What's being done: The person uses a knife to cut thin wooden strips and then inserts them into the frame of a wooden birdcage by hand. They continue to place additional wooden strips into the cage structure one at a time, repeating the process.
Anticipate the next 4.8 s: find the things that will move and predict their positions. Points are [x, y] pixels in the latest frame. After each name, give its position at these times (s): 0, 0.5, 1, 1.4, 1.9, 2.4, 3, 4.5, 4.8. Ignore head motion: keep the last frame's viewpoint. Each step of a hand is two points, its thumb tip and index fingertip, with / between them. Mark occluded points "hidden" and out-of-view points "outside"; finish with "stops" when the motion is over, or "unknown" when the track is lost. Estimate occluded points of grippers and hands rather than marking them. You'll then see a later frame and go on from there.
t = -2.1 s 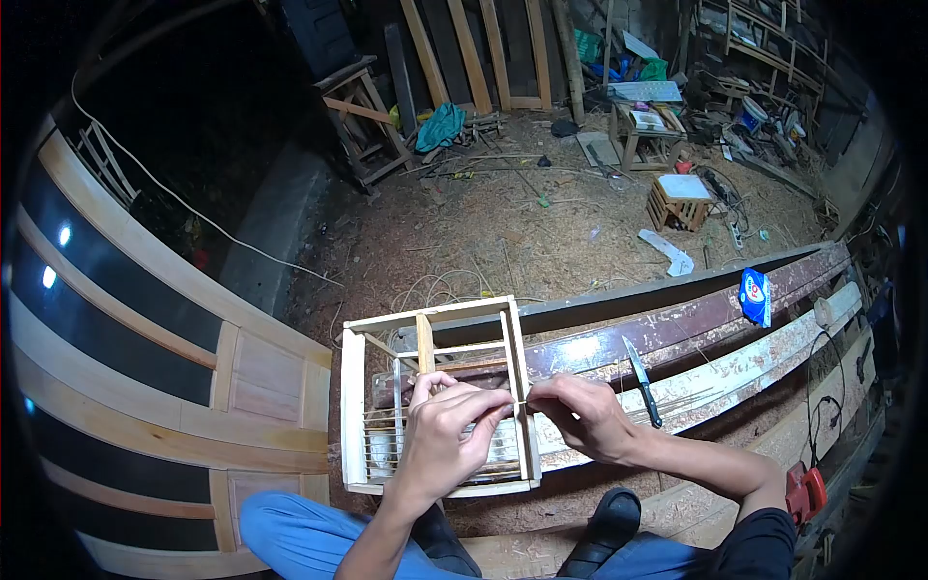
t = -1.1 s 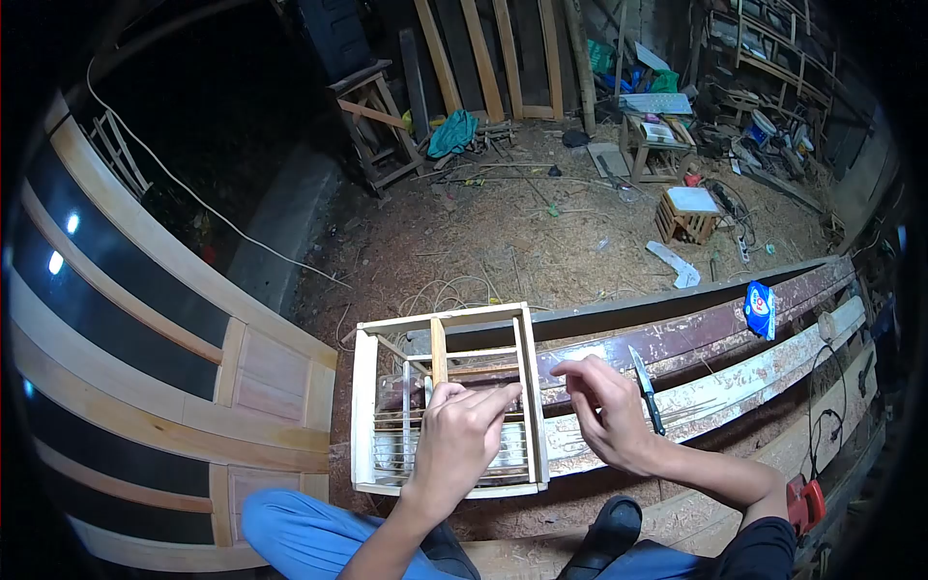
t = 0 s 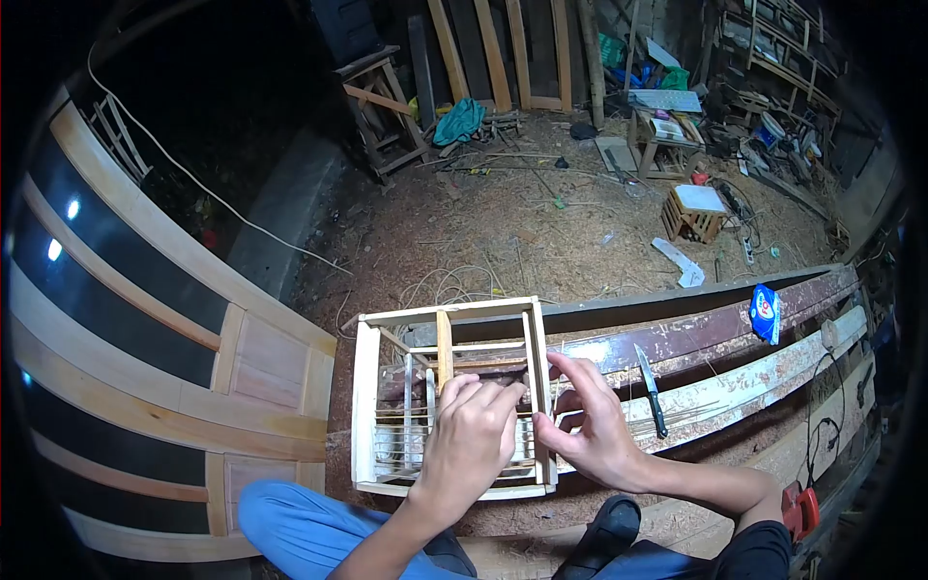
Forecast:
left hand: [510, 405]/[521, 384] [509, 411]/[518, 386] [509, 412]/[515, 392] [515, 418]/[517, 402] [515, 412]/[516, 395] stops

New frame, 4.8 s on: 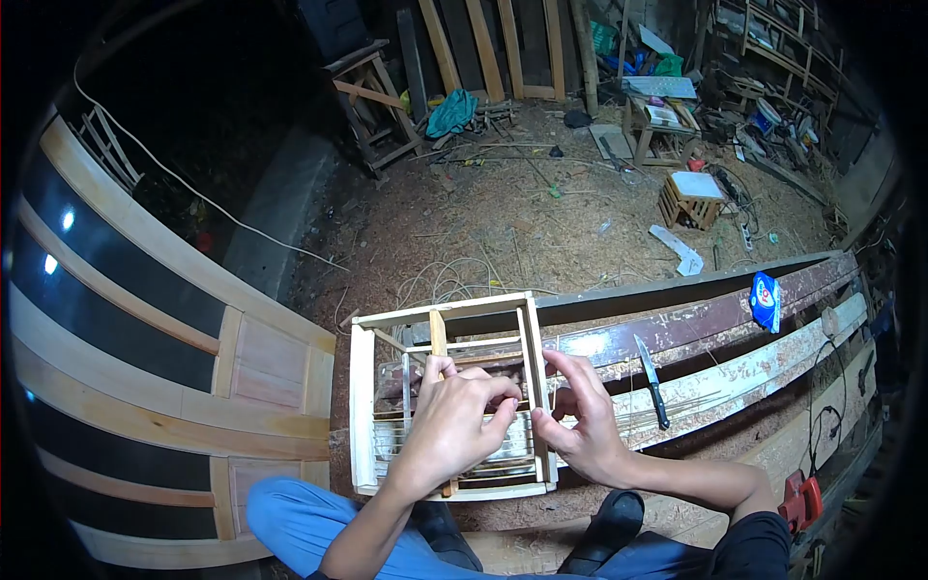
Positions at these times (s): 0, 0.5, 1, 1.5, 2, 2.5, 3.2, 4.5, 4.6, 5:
wooden birdcage frame: [451, 397] [449, 396] [447, 396] [441, 399] [431, 393] [442, 402] stops
thin wooden strip: [522, 402] [521, 400] [475, 400] [462, 401] [447, 392] [441, 411] [440, 411] [438, 409] [439, 409] [445, 408]
left hand: [514, 400]/[511, 394] [514, 403]/[516, 387] [408, 401]/[413, 371] [401, 401]/[411, 381] [388, 402]/[391, 388] [382, 419]/[386, 415] [391, 416]/[386, 416] [392, 422]/[391, 414] [391, 414]/[393, 408] [406, 404]/[415, 404]
right hand: [531, 414]/[544, 346] [531, 414]/[544, 345] [530, 414]/[542, 342] [535, 414]/[544, 337] [512, 451]/[515, 423] [487, 414]/[476, 400] stops

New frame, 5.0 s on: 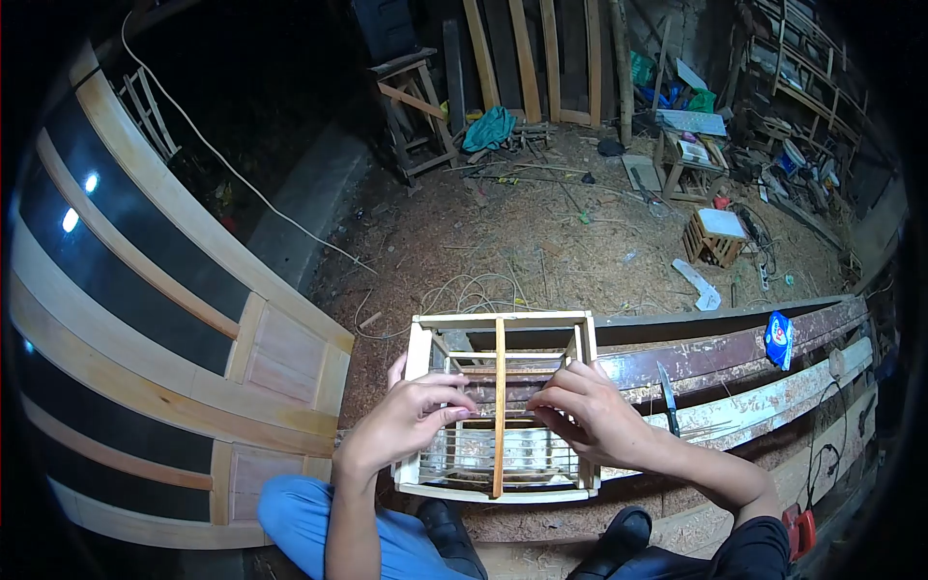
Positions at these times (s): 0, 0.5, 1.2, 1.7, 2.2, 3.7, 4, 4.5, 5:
left hand: [463, 405]/[470, 407] [469, 406]/[470, 406] [472, 411]/[473, 409] [472, 411]/[472, 411] [432, 401]/[442, 390] [448, 408]/[449, 410] [448, 409]/[450, 411] [433, 397]/[442, 392] [449, 409]/[447, 407]
right hand: [541, 418]/[535, 403] [533, 414]/[532, 405] [540, 418]/[543, 404] [541, 415]/[549, 406] [544, 416]/[551, 405] [543, 411]/[555, 400] [543, 411]/[557, 399] [540, 415]/[547, 403] [536, 409]/[537, 404]

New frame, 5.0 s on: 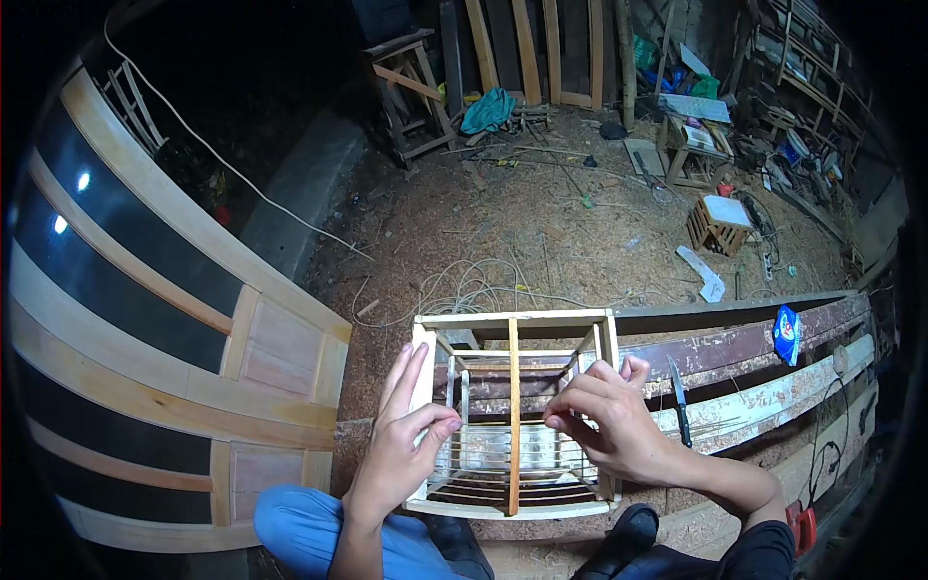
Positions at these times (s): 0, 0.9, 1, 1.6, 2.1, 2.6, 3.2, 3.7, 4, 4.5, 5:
thin wooden strip: [509, 422] [525, 414] [536, 418] hidden hidden hidden hidden hidden hidden hidden hidden
left hand: [457, 421]/[454, 418] [483, 428]/[482, 413] [503, 436]/[503, 417] [703, 502]/[715, 487] [646, 436]/[645, 426] [646, 434]/[646, 427] [643, 439]/[643, 435] stops
right hand: [553, 420]/[554, 415] [573, 420]/[570, 404] [596, 424]/[591, 405] [705, 436]/[704, 426] [662, 433]/[669, 431] [668, 426]/[672, 426] [691, 434]/[694, 421] [689, 436]/[691, 423] [685, 441]/[688, 422] [678, 442]/[677, 431] [678, 440]/[678, 432]

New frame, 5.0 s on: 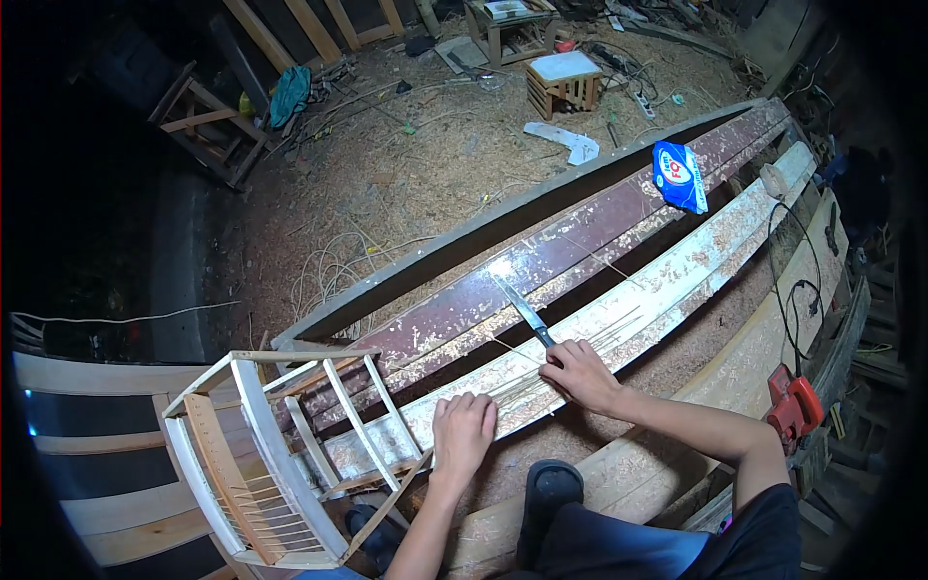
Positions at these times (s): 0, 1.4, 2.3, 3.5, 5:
thin wooden strip: [518, 380] [526, 376] [521, 381] [504, 439] [163, 468]
left hand: [493, 404]/[486, 401] [508, 389]/[506, 384] [493, 403]/[489, 400] [461, 476]/[450, 472] [175, 477]/[170, 470]
right hand: [553, 377]/[546, 369] [555, 375]/[549, 367] [562, 375]/[555, 368] [547, 386]/[550, 380] [225, 429]/[201, 418]

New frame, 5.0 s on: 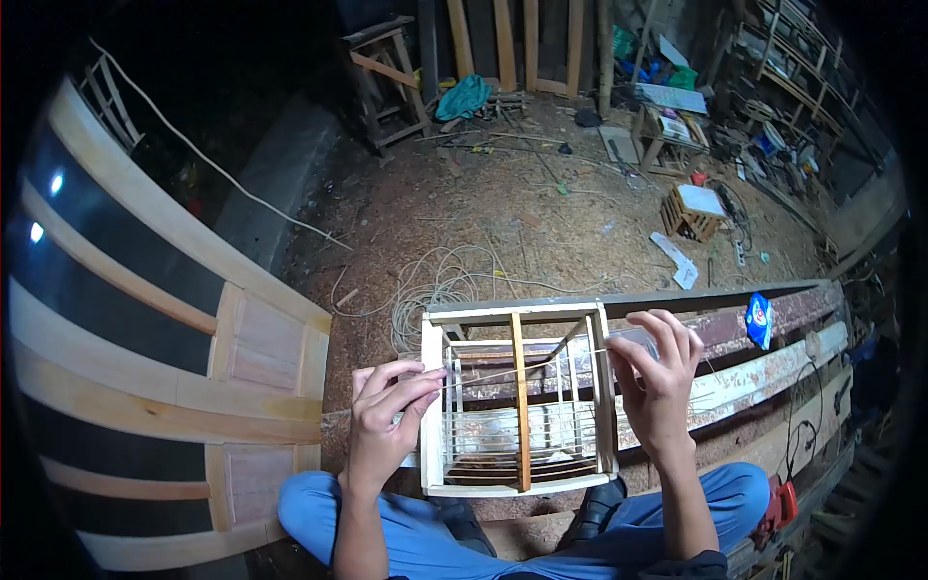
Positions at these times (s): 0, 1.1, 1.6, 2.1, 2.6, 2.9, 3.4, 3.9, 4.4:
thin wooden strip: [525, 368] [603, 396] [603, 397] [591, 393] [567, 392] [548, 397] [533, 394] [521, 399] [516, 400]
left hand: [434, 387]/[438, 377] [526, 437]/[506, 382] [522, 441]/[507, 394] [520, 442]/[506, 394] [519, 439]/[503, 387] [530, 447]/[516, 398] [473, 408]/[466, 388] [469, 409]/[466, 398] [463, 409]/[456, 405]
right hand: [621, 352]/[618, 337] [594, 392]/[612, 393] [595, 394]/[613, 394] [591, 394]/[605, 394] [581, 388]/[592, 384] [561, 400]/[562, 389] [572, 407]/[554, 386] [565, 412]/[540, 390] [546, 402]/[536, 385]

